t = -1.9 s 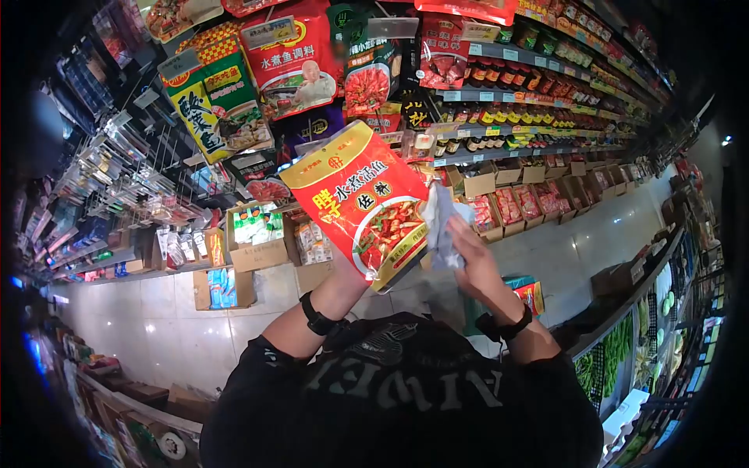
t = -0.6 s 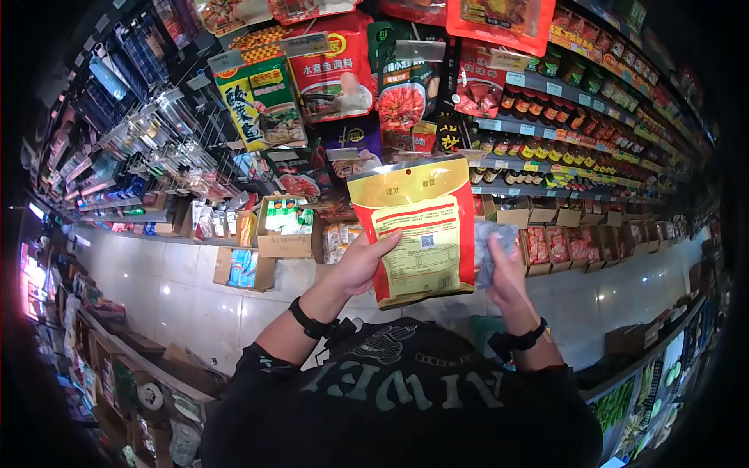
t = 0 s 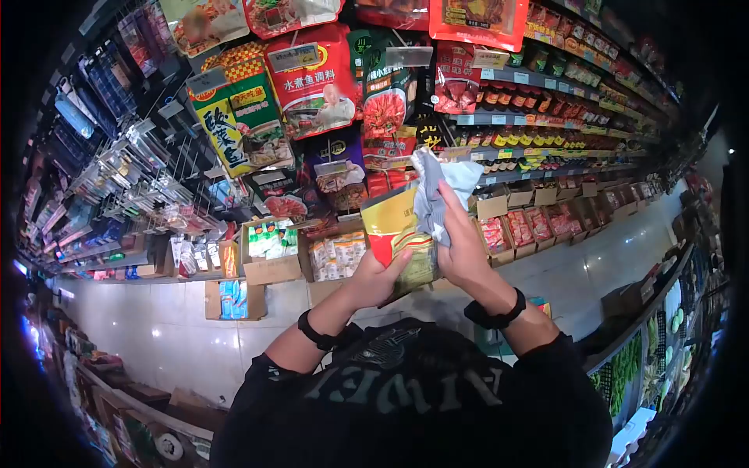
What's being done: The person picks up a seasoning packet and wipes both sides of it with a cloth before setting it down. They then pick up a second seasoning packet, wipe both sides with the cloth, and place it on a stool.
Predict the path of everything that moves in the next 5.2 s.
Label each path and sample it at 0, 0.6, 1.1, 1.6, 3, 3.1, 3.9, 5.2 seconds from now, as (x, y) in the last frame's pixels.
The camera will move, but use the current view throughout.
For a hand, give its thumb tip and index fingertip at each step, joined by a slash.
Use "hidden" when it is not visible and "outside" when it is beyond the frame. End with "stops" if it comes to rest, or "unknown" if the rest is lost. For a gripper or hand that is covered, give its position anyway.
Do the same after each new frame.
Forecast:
red and gold seasoning packet: (400, 238) (413, 247) (437, 256) (462, 290) (362, 262) (360, 267) (378, 265) (354, 242)
gray-blue cloth: (441, 193) (431, 222) (502, 220) (482, 260) (365, 271) (378, 264) (399, 272) (409, 235)
left hand: (412, 254)/(419, 235) (409, 264)/(423, 249) (429, 267)/(430, 238) (428, 269)/(458, 262) (342, 257)/(376, 251) (338, 257)/(376, 254) (358, 260)/(397, 251) (342, 234)/(382, 220)
right hand: (434, 246)/(426, 200) (439, 260)/(427, 220) (506, 238)/(498, 215) (486, 292)/(473, 262) (365, 309)/(334, 277) (381, 297)/(352, 265) (417, 297)/(390, 259) (414, 272)/(401, 230)

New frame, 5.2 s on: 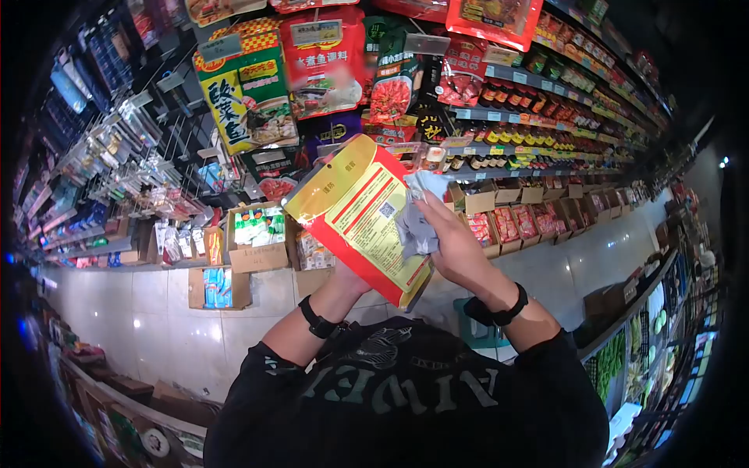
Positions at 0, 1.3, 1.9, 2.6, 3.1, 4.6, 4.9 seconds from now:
red and gold seasoning packet: (365, 220) (453, 223) (505, 208) (441, 202) (497, 210) (532, 314) (523, 312)
gray-blue cloth: (421, 214) (504, 250) (519, 263) (507, 289) (481, 276) (524, 333) (519, 340)
left hand: (354, 211)/(394, 200) (453, 215)/(485, 223) (495, 200)/(522, 205) (436, 192)/(469, 200) (486, 232)/(501, 232) (491, 278)/(485, 279) (479, 270)/(472, 271)
right hand: (425, 251)/(415, 209) (504, 271)/(504, 242) (523, 285)/(520, 263) (494, 297)/(508, 277) (480, 272)/(504, 240) (524, 327)/(523, 331) (517, 334)/(511, 337)

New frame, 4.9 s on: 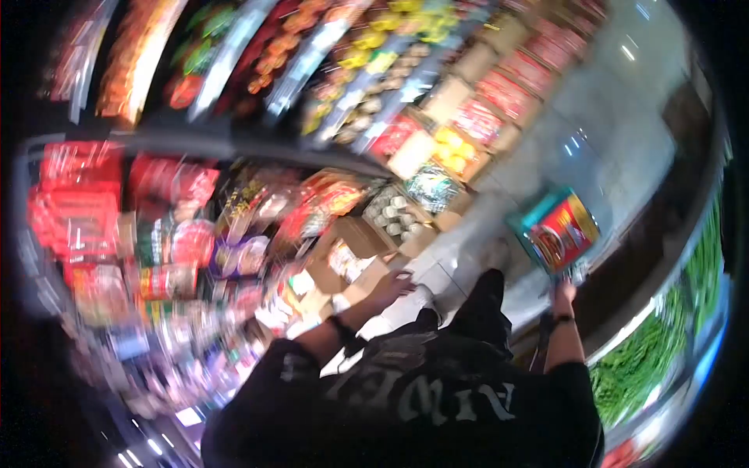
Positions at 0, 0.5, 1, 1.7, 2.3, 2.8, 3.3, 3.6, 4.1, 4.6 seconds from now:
red and gold seasoning packet: (237, 225) (237, 225) (248, 213) (252, 216) (253, 277) (274, 313) (273, 343) (299, 362) (299, 385) (264, 391)
gray-blue cloth: (570, 275) (452, 276) (433, 317) (418, 305) (408, 275) (290, 291) (306, 335) (271, 362) (284, 385) (279, 372)
left hand: (409, 275)/(411, 272) (256, 255)/(258, 246) (251, 231)/(240, 224) (263, 236)/(265, 232) (249, 286)/(254, 278) (268, 320)/(277, 312) (267, 336)/(278, 323) (309, 372)/(309, 356) (318, 400)/(317, 389) (259, 387)/(265, 374)
right hand: (565, 268)/(558, 274) (445, 285)/(455, 280) (432, 322)/(434, 310) (416, 308)/(418, 299) (404, 273)/(403, 270) (281, 298)/(284, 284) (294, 329)/(298, 314) (286, 376)/(250, 355) (298, 396)/(262, 382) (280, 372)/(263, 357)

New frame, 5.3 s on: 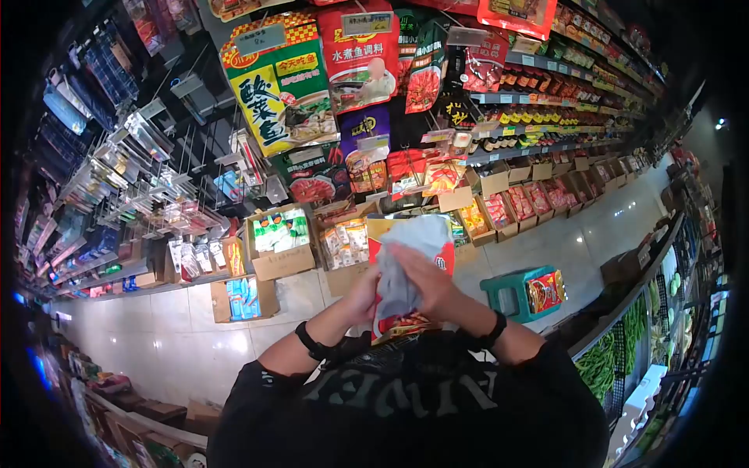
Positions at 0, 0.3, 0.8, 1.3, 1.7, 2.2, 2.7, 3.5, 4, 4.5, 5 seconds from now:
red and gold seasoning packet: (410, 275) (406, 283) (436, 266) (437, 262) (453, 239) (382, 225) (347, 221) (371, 202) hidden hidden hidden
gray-blue cloth: (407, 261) (400, 253) (432, 238) (452, 244) (472, 234) (416, 258) (374, 257) (417, 250) (506, 223) (502, 229) (455, 282)
left hand: (385, 265)/(408, 267) (384, 252)/(411, 257) (408, 242)/(433, 242) (436, 238)/(447, 228) (439, 228)/(460, 219) (400, 237)/(409, 225) (355, 216)/(383, 210) (386, 211)/(414, 211) unknown
right hand: (411, 291)/(397, 253) (397, 287)/(385, 251) (436, 275)/(427, 238) (459, 282)/(441, 249) (476, 270)/(461, 233) (428, 295)/(401, 266) (384, 293)/(356, 266) (422, 277)/(397, 264) (509, 234)/(502, 206) (518, 253)/(502, 227) (469, 297)/(443, 277)

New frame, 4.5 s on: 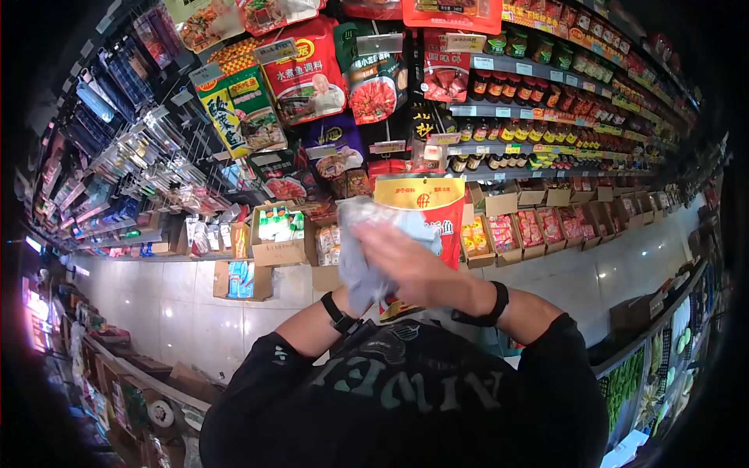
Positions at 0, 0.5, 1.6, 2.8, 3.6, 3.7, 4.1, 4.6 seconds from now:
red and gold seasoning packet: hidden hidden (260, 229) (422, 235) (367, 207) (348, 217) (316, 217) (313, 222)
gray-blue cloth: (374, 248) (312, 288) (319, 274) (488, 238) (349, 205) (386, 183) (325, 195) (364, 192)
right hand: (399, 277)/(367, 245) (328, 306)/(297, 279) (321, 309)/(312, 279) (487, 231)/(483, 220) (358, 224)/(346, 201) (368, 209)/(363, 186) (331, 226)/(316, 194) (353, 220)/(345, 198)

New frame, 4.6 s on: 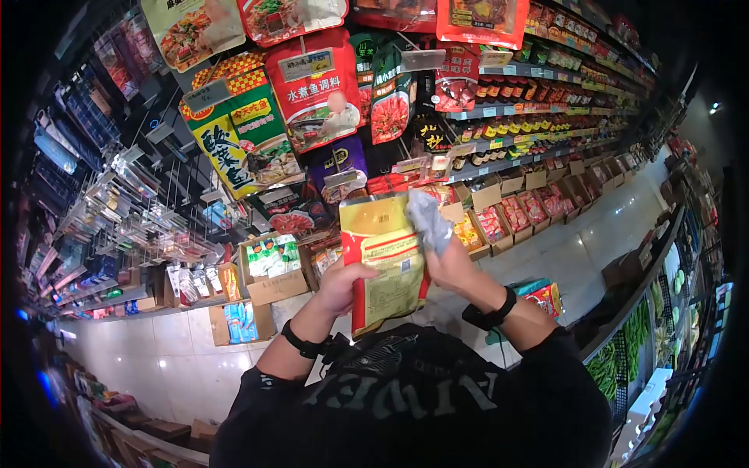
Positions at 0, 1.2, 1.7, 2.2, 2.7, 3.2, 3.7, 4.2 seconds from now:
red and gold seasoning packet: (385, 262) (461, 287) (448, 296) (419, 305) (427, 293) (445, 290) (435, 256) (410, 253)
gray-blue cloth: (429, 220) (481, 258) (474, 251) (429, 272) (487, 252) (445, 266) (412, 268) (469, 248)
left hand: (372, 270)/(388, 247) (408, 253)/(451, 243) (386, 265)/(433, 252) (400, 272)/(433, 273) (427, 278)/(448, 276) (419, 257)/(452, 262) (391, 246)/(415, 240) (376, 239)/(413, 229)
right hand: (422, 251)/(410, 230) (493, 279)/(473, 257) (479, 263)/(459, 238) (443, 289)/(421, 269) (479, 280)/(470, 254) (453, 301)/(438, 278) (438, 291)/(421, 264) (453, 259)/(447, 244)

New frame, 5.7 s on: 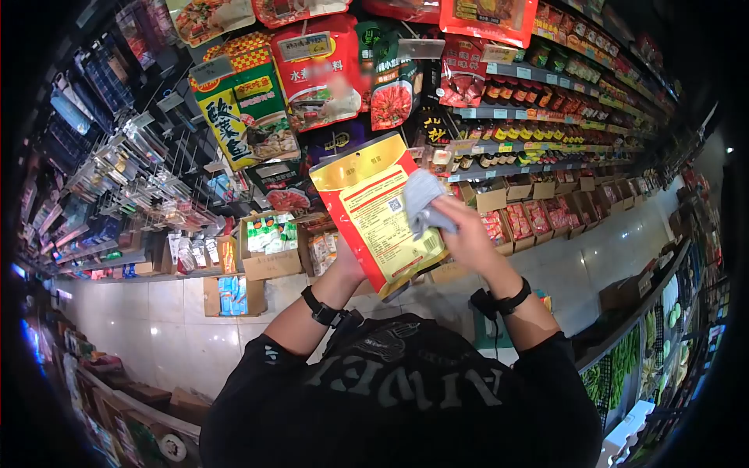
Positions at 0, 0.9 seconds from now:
red and gold seasoning packet: (382, 214) (360, 214)
gray-blue cloth: (426, 202) (405, 206)
left hand: (356, 199)/(401, 194) (333, 198)/(379, 188)
right hand: (447, 230)/(434, 201) (414, 236)/(400, 208)

